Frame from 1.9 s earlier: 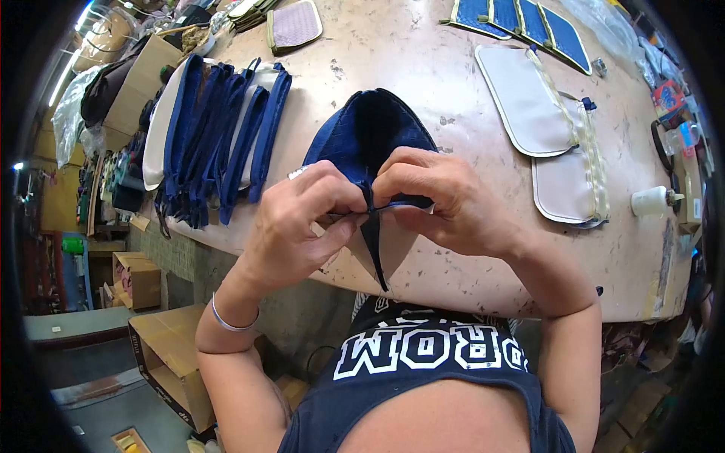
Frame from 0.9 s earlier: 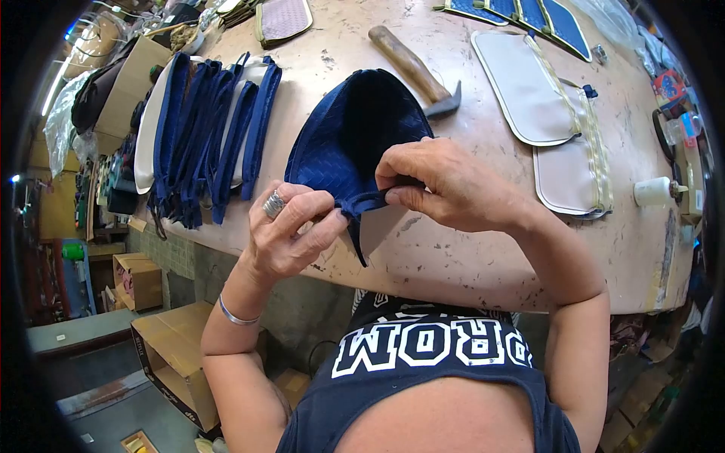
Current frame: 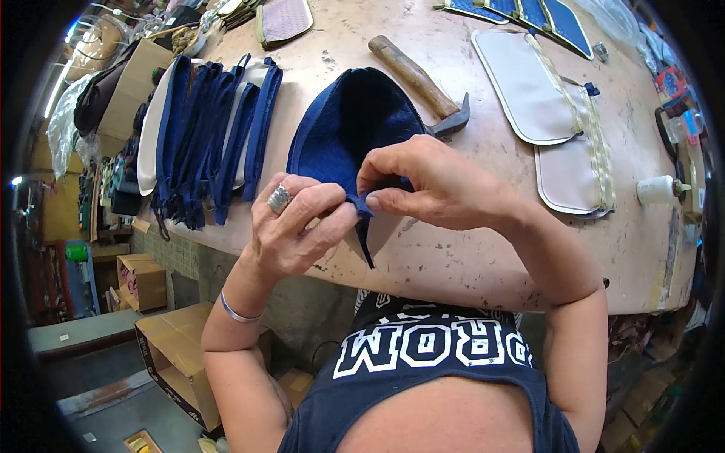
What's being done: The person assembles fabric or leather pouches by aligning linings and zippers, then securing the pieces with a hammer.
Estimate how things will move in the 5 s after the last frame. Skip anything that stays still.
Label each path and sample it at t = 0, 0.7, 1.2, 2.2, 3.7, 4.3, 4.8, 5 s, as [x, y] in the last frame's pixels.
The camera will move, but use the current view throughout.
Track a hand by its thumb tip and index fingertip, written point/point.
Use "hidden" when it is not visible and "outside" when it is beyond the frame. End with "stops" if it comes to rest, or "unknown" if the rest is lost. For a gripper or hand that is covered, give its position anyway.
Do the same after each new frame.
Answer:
beige pouch with navy lining and zipper: [355, 147] [360, 155] [359, 156] [357, 170] [397, 274] [419, 256] [398, 254] [399, 255]
left hand: [345, 215]/[349, 205] [337, 217]/[347, 206] [338, 225]/[347, 213] [344, 217]/[347, 202] [376, 266]/[389, 244] [399, 233]/[415, 224] [378, 230]/[396, 214] [370, 230]/[392, 217]
right hand: [374, 207]/[372, 187] [386, 202]/[385, 189] [377, 203]/[382, 194] [399, 216]/[395, 200] [436, 243]/[430, 240] [442, 217]/[442, 211] stops

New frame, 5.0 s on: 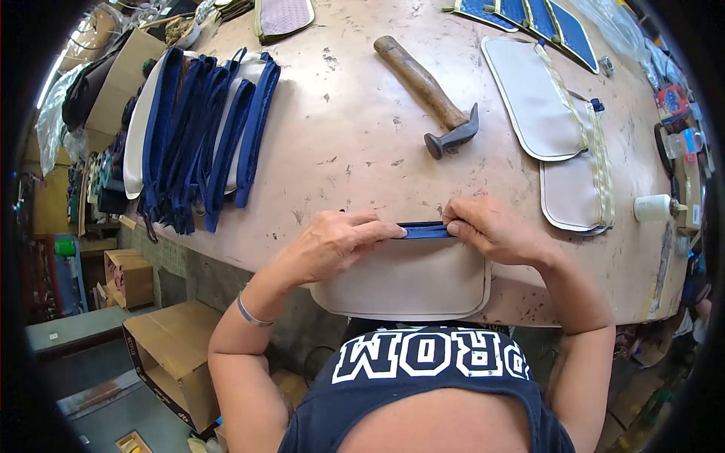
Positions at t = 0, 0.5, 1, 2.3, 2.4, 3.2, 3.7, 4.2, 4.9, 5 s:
beige pouch with navy lining and zipper: [402, 272] [417, 268] [426, 270] [435, 269] [433, 269] [431, 275] [432, 282] [409, 274] [315, 129] [320, 125]
wooden-handled hammer: [428, 91] [428, 91] [428, 91] [428, 91] [428, 91] [428, 91] [428, 91] [428, 91] [464, 121] [461, 139]
left hand: [372, 245]/[397, 233] [378, 235]/[403, 229] [381, 236]/[405, 229] [384, 238]/[396, 229] [378, 240]/[386, 225] [379, 235]/[375, 238] [404, 252]/[397, 243] [360, 261]/[372, 255] [324, 142]/[342, 119] [325, 135]/[347, 103]
right hand: [450, 232]/[451, 227] [457, 224]/[455, 218] [449, 225]/[450, 219] [415, 224]/[421, 221] [415, 224]/[422, 222] [422, 234]/[433, 227] [418, 246]/[422, 235] [456, 259]/[456, 252] [473, 114]/[456, 105] [471, 137]/[464, 122]

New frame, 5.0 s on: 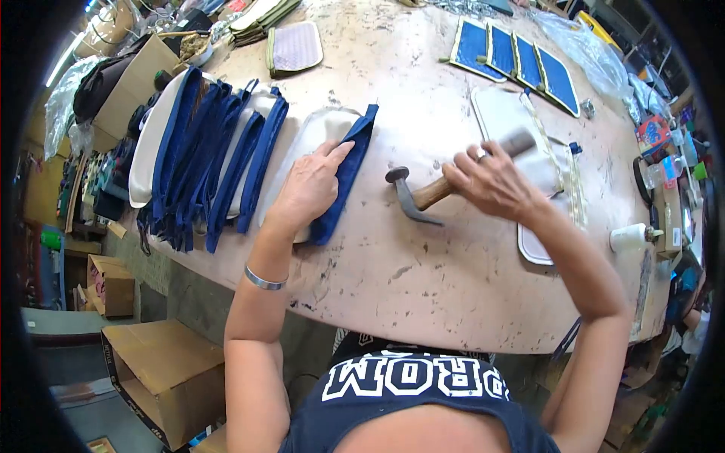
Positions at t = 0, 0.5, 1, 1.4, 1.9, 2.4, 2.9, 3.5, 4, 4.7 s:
beige pouch with navy lining and zipper: [323, 164] [332, 172] [333, 177] [336, 180] [332, 173] [338, 172] [332, 171] [332, 163] [420, 138] [328, 151]
wooden-handled hammer: [447, 185] [423, 137] [413, 167] [402, 218] [414, 165] [417, 188] [421, 192] [423, 191] [443, 175] [420, 188]
left hand: [327, 174]/[349, 147] [337, 179]/[355, 140] [344, 176]/[360, 136] [345, 174]/[360, 136] [346, 174]/[361, 139] [355, 170]/[370, 142] [359, 173]/[373, 146] [357, 173]/[374, 146] [360, 129]/[390, 82] [317, 193]/[314, 168]
right hand: [456, 183]/[451, 169] [431, 155]/[411, 119] [426, 187]/[402, 151] [421, 237]/[389, 211] [425, 186]/[397, 151] [428, 207]/[407, 170] [429, 212]/[410, 171] [431, 209]/[410, 169] [449, 196]/[440, 159] [422, 197]/[390, 168]

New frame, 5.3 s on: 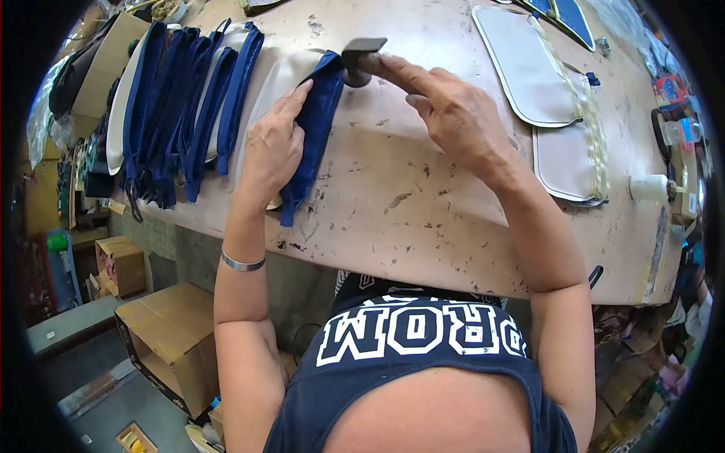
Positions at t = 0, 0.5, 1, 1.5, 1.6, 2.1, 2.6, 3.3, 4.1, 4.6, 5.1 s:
beige pouch with navy lining and zipper: [292, 125] [301, 121] [304, 120] [302, 117] [302, 117] [286, 120] [60, 98] [125, 113] stops
wooden-handled hammer: [402, 79] [389, 78] [385, 149] [378, 173] [385, 138] [432, 87] [444, 95] stops
beige pouch with navy lining and glued edge: [527, 66] [527, 66] [527, 66] [527, 66] [527, 66] [527, 66] [527, 66] [550, 55] [350, 149] [362, 144] [362, 134]
left hand: [289, 123]/[309, 80] [309, 108]/[319, 68] [301, 108]/[307, 68] [305, 111]/[315, 72] [307, 108]/[319, 73] [319, 120]/[330, 75] unknown
right hand: [413, 97]/[383, 58] [402, 94]/[366, 62] [404, 168]/[357, 136] [398, 188]/[349, 158] [396, 155]/[354, 121] [442, 103]/[396, 64] [436, 106]/[418, 79] [537, 53]/[523, 14] [415, 166]/[385, 147] [405, 164]/[398, 148] [429, 164]/[384, 134]

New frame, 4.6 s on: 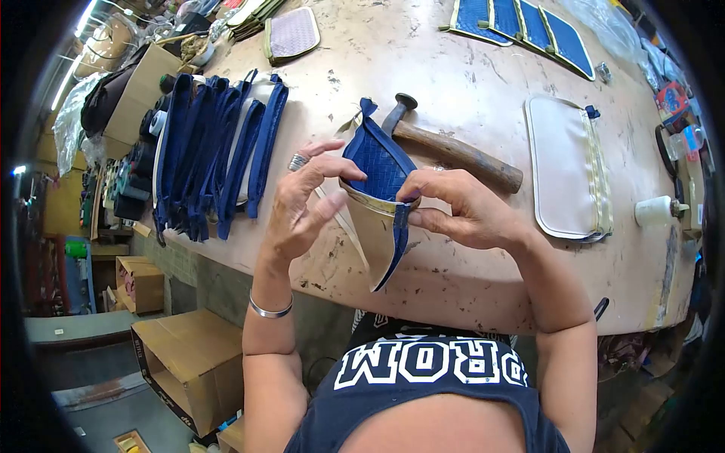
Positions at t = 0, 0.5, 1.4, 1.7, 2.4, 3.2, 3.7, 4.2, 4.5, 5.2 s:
beige pouch with navy lining and glued edge: [376, 198] [376, 190] [382, 197] [379, 193] [379, 192] [368, 205] [372, 208] [376, 211] [377, 212] [382, 218]
left hand: [341, 196]/[351, 182] [386, 201]/[385, 184] [389, 256]/[381, 216] [391, 246]/[384, 212] [389, 239]/[377, 217] [354, 240]/[356, 226] [355, 247]/[358, 237] [357, 258]/[369, 249] [366, 255]/[368, 244] [357, 250]/[357, 233]
right hand: [409, 220]/[404, 206] [429, 219]/[392, 194] [417, 245]/[395, 216] [410, 217]/[390, 194] [409, 229]/[395, 197] [396, 238]/[380, 217] [397, 239]/[390, 231] [386, 245]/[391, 243] [392, 242]/[391, 237] [396, 239]/[394, 232]

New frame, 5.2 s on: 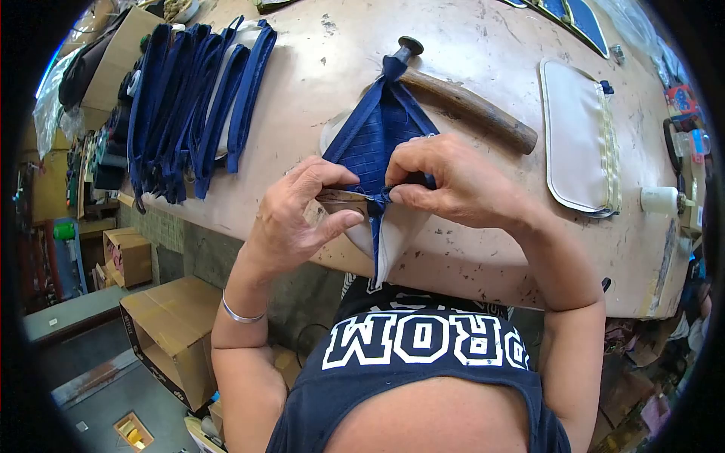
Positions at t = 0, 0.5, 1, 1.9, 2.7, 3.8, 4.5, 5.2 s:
beige pouch with navy lining and glued edge: [379, 170] [375, 169] [376, 171] [375, 162] [380, 163] [386, 170] [390, 219] [390, 221]
left hand: [351, 206]/[352, 185] [346, 219]/[361, 212] [356, 221]/[365, 202] [353, 215]/[357, 206] [382, 221]/[371, 207] [380, 208]/[371, 197] [380, 219]/[387, 187] [386, 194]/[406, 187]
right hand: [400, 193]/[396, 185] [397, 205]/[394, 196] [386, 208]/[393, 200] [412, 195]/[418, 187] [412, 205]/[413, 197] [405, 193]/[410, 193] [432, 189]/[428, 190] [430, 191]/[434, 185]

